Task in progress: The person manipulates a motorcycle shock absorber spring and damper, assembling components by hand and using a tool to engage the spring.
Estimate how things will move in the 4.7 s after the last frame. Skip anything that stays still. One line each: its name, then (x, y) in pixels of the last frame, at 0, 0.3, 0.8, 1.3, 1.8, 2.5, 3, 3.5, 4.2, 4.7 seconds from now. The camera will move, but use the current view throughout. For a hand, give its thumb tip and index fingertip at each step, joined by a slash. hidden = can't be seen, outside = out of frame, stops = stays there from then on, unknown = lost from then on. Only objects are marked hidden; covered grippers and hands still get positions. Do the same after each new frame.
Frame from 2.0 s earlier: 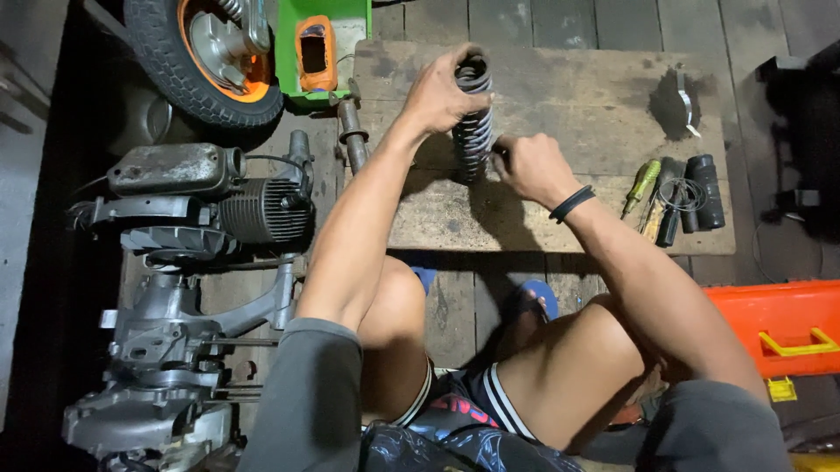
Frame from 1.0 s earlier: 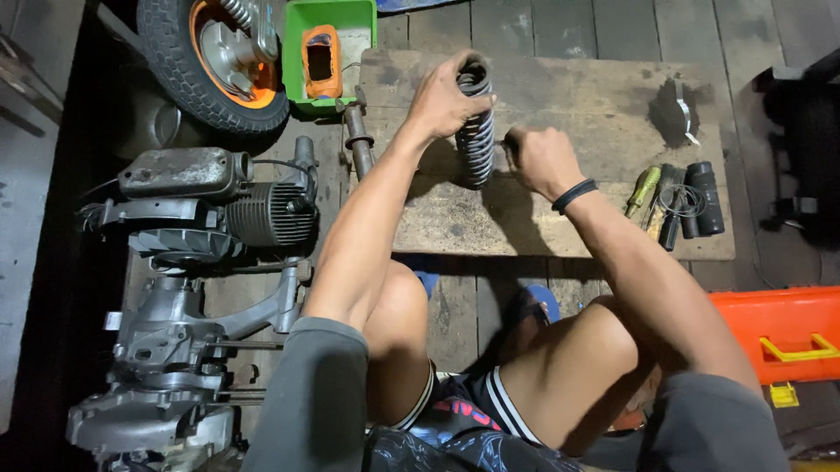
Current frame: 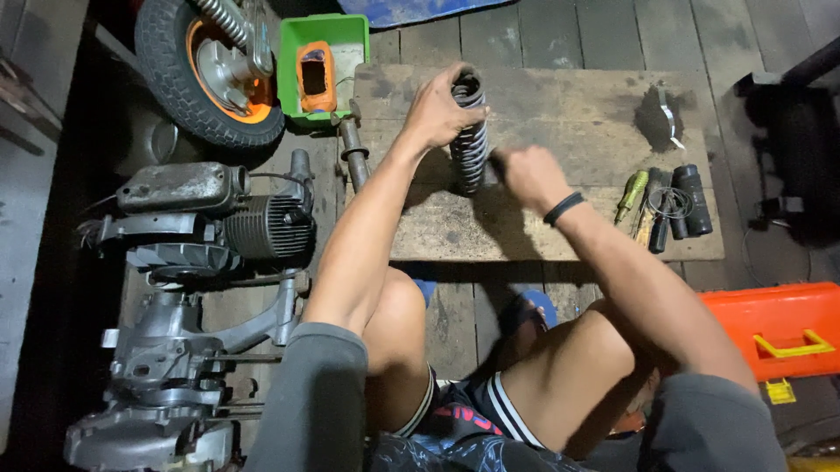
large grey coil spring: (469, 136) (469, 135) (468, 133) (473, 135) (472, 140) (474, 152) (470, 150) (468, 153) (467, 146) (458, 143)
left hand: (485, 117)/(474, 69) (486, 118)/(473, 71) (486, 116)/(473, 68) (490, 118)/(481, 74) (490, 117)/(481, 77) (493, 145)/(509, 105) (490, 135)/(497, 91) (484, 140)/(499, 102) (487, 135)/(501, 96) (471, 127)/(478, 84)
right hand: (497, 162)/(501, 168) (506, 157)/(501, 160) (495, 162)/(484, 163) (491, 171)/(496, 169) (496, 161)/(505, 163) (495, 151)/(502, 149) (499, 163)/(511, 159) (500, 163)/(502, 158) (514, 143)/(486, 132) (497, 145)/(504, 148)

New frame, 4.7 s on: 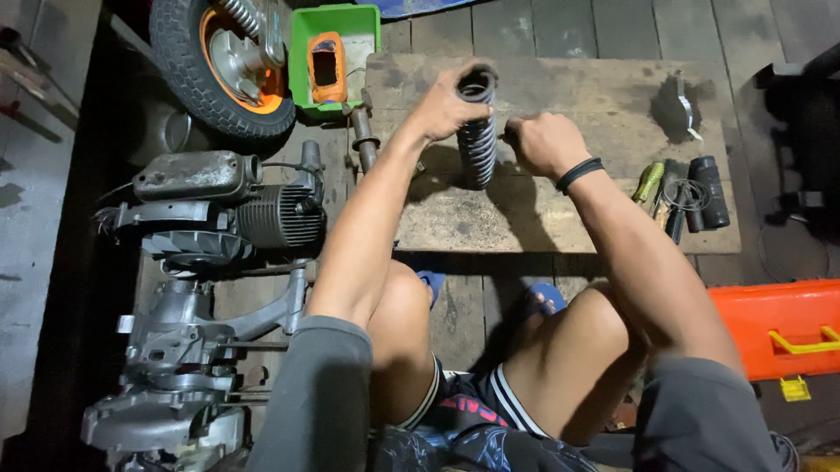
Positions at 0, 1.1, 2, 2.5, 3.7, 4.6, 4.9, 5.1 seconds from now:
large grey coil spring: (476, 131) (520, 135) (551, 130) (547, 131) (547, 111) (530, 105) (499, 108) (485, 104)
small dark wire brush: (511, 136) (571, 106) hidden hidden hidden (570, 110) (597, 124) (548, 171)
small yellow tube: hidden hidden (420, 165) (422, 128) (387, 138) stops
left hand: (490, 115)/(499, 71) (528, 49)/(506, 54) (409, 161)/(406, 155) (421, 143)/(418, 124) (483, 128)/(466, 93) (506, 199)/(484, 153) (470, 200)/(447, 144) (464, 196)/(434, 140)
right hand: (516, 134)/(523, 137) (571, 105)/(560, 113) (579, 100)/(576, 108) (574, 101)/(565, 111) (569, 91)/(554, 101) (573, 102)/(564, 97) (595, 123)/(589, 119) (545, 167)/(541, 165)

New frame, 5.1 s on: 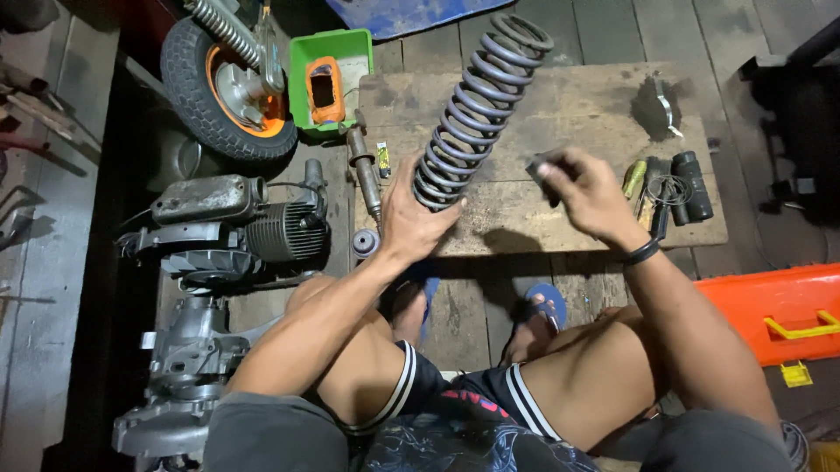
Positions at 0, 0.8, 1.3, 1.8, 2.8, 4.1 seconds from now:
large grey coil spring: (478, 114) (463, 124) (493, 130) (479, 131) (514, 169) (482, 151)
small dark wire brush: (546, 174) (518, 181) (529, 183) (508, 190) hidden (479, 214)
left hand: (464, 204)/(430, 151) (472, 214)/(444, 174) (483, 222)/(460, 177) (476, 227)/(460, 186) (485, 270)/(490, 231) (388, 181)/(399, 144)
right hand: (542, 170)/(539, 169) (513, 184)/(510, 180) (529, 182)/(525, 178) (509, 183)/(497, 189) (490, 194)/(485, 204) (485, 215)/(477, 218)

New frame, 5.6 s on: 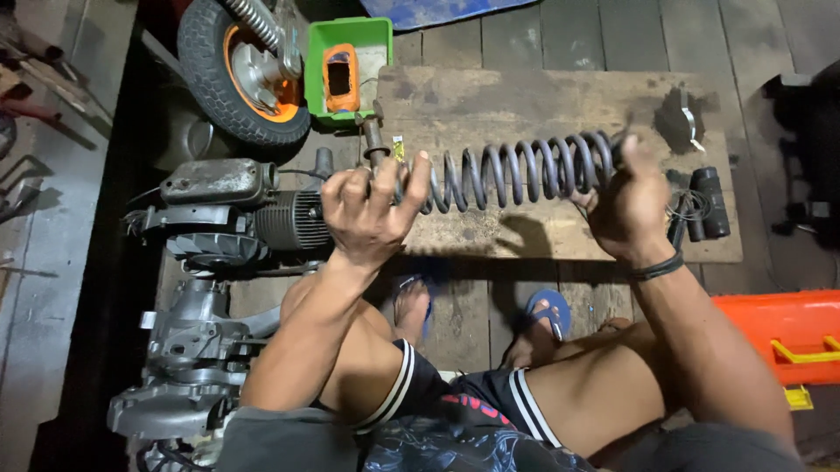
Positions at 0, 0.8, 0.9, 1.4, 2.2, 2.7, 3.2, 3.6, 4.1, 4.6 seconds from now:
large grey coil spring: (505, 174) (560, 194) (553, 200) (556, 177) (562, 183) (541, 183) (501, 157) (502, 167) (508, 179) (512, 182)
small dark wire brush: (622, 142) (699, 157) (695, 160) (701, 118) (748, 126) (701, 111) (501, 221) (482, 219) (483, 230) (507, 231)
left hand: (405, 167)/(419, 158) (480, 248)/(498, 179) (475, 251)/(485, 180) (473, 206)/(476, 160) (474, 212)/(484, 153) (474, 234)/(479, 169) (433, 199)/(424, 156) (435, 195)/(429, 162) (426, 192)/(435, 166) (424, 185)/(444, 165)
right hand: (635, 136)/(616, 155) (702, 170)/(709, 143) (692, 179)/(723, 156) (659, 197)/(708, 133) (744, 156)/(681, 151) (675, 163)/(705, 118) (509, 222)/(502, 223) (484, 221)/(479, 242) (498, 226)/(517, 256) (523, 235)/(523, 243)

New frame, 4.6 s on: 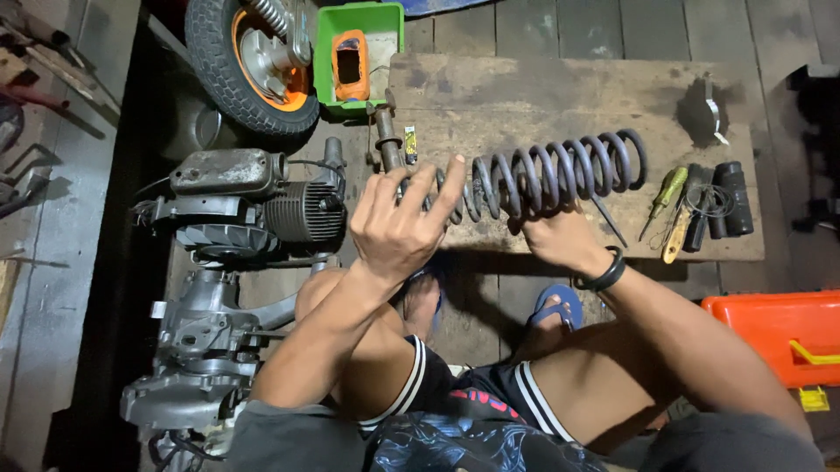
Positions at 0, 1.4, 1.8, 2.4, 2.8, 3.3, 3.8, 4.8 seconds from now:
large grey coil spring: (528, 178) (528, 169) (512, 162) (520, 161) (519, 165) (517, 162) (515, 160) (515, 174)
small dark wire brush: (517, 226) (519, 217) (511, 215) (508, 208) (500, 221) (498, 223) (495, 218) (490, 221)
left hand: (435, 181)/(456, 159) (432, 179)/(446, 150) (425, 175)/(433, 154) (430, 187)/(440, 157) (426, 184)/(440, 158) (434, 178)/(441, 155) (431, 181)/(438, 156) (434, 169)/(454, 157)
right hand: (533, 230)/(533, 238) (519, 222)/(515, 223) (512, 210)/(508, 211) (500, 212)/(508, 232) (489, 218)/(494, 219) (501, 224)/(501, 219) (496, 223)/(499, 221) (503, 229)/(510, 234)

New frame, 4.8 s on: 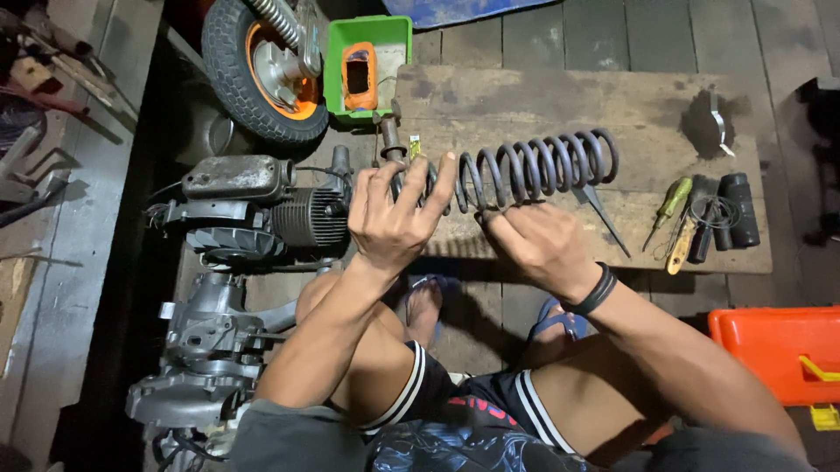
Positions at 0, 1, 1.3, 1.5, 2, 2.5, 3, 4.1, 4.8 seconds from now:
large grey coil spring: (507, 172) (539, 165) (539, 162) (530, 169) (526, 156) (517, 153) (530, 141) (574, 210) (567, 210)
small dark wire brush: (486, 220) (511, 214) (511, 216) (508, 221) (491, 210) (523, 203) (538, 209) (543, 253) (539, 252)
left hand: (430, 167)/(448, 155) (442, 184)/(452, 156) (434, 183)/(453, 151) (435, 184)/(450, 153) (436, 192)/(439, 151) (462, 244)/(469, 184) (485, 233)/(469, 169) (491, 262)/(501, 200) (495, 270)/(503, 207)
right hand: (498, 228)/(505, 233) (524, 223)/(532, 227) (510, 218)/(525, 224) (509, 218)/(506, 227) (498, 201)/(493, 194) (510, 196)/(504, 191) (535, 212)/(538, 197) (529, 253)/(529, 239) (539, 246)/(537, 243)

